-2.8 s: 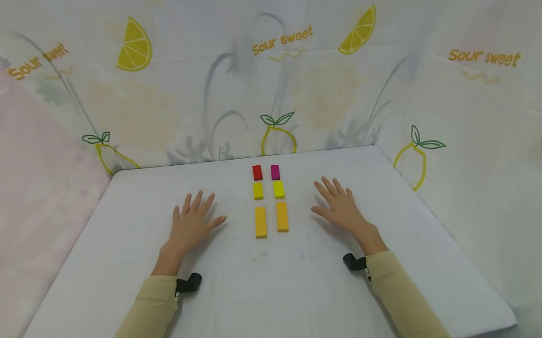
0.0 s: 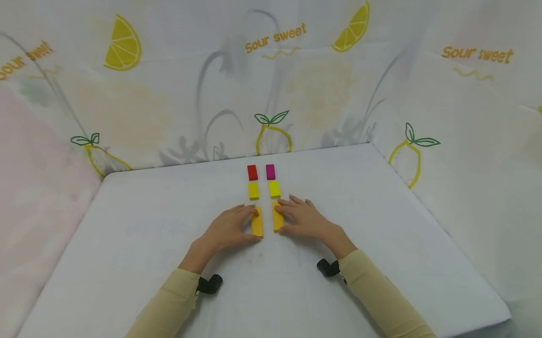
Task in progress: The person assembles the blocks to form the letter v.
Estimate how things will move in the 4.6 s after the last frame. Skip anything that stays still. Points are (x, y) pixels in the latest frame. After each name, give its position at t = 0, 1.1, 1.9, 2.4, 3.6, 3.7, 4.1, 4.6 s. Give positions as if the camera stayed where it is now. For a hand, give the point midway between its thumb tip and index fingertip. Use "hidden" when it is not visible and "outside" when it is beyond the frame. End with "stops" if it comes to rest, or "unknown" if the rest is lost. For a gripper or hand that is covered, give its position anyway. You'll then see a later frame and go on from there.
long orange block: (257, 222) (258, 228) (262, 248) stops
long orange block: (278, 217) (278, 216) (278, 216) (278, 216) (281, 222) (282, 224) (285, 232) (284, 241)
left hand: (255, 227) (254, 235) (259, 253) stops

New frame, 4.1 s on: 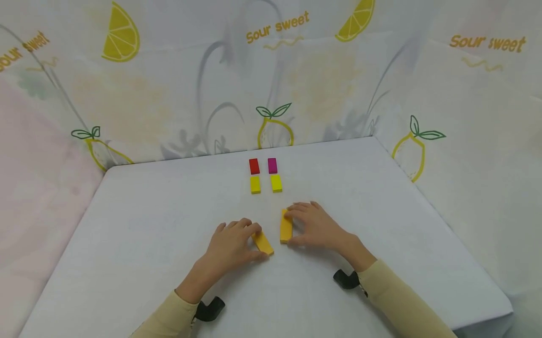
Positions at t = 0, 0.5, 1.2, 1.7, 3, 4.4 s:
long orange block: (286, 226) (286, 235) stops
left hand: (260, 247) (260, 247) (258, 247) (259, 247) (264, 254) (273, 262)
right hand: (281, 230) (281, 241) (279, 245) (279, 245) (283, 218) (279, 191)

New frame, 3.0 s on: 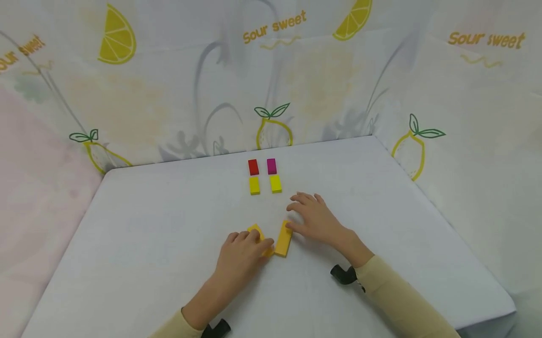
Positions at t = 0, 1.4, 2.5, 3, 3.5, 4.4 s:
left hand: (264, 255) (273, 264) stops
right hand: (282, 219) (278, 192) stops

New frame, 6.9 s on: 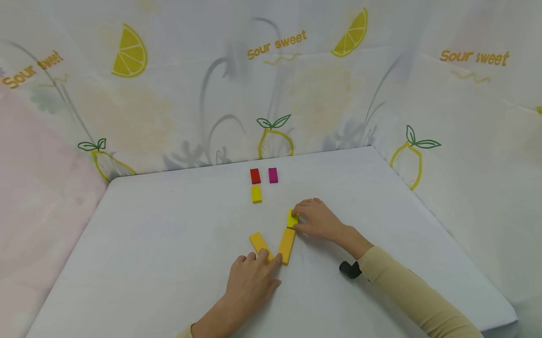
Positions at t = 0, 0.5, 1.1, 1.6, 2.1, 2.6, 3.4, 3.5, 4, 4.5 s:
right hand: (287, 223) (288, 224) (288, 225) (289, 224) (287, 224) (285, 209) (281, 191) (281, 189) (278, 183) (273, 177)

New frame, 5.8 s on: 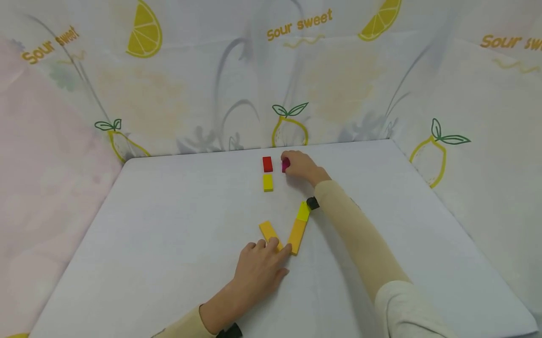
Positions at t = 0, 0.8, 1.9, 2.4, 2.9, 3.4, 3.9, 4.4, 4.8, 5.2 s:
magenta block: (285, 164) (290, 169) (295, 181) (300, 187) (306, 190) (311, 190) stops
right hand: (280, 165) (284, 170) (288, 184) (294, 189) (300, 191) (304, 192) stops

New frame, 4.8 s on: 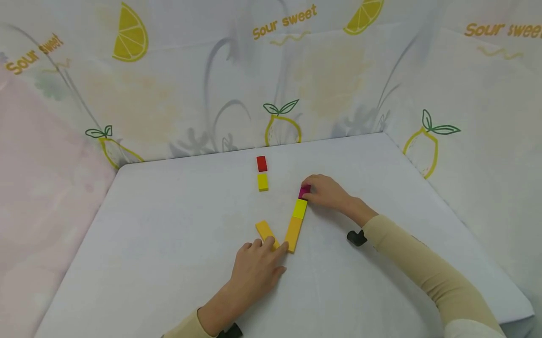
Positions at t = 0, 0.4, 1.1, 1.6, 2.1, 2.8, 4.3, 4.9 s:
left hand: (281, 260) (281, 259) (281, 259) (281, 259) (275, 241) (257, 207) (256, 186) (256, 187)

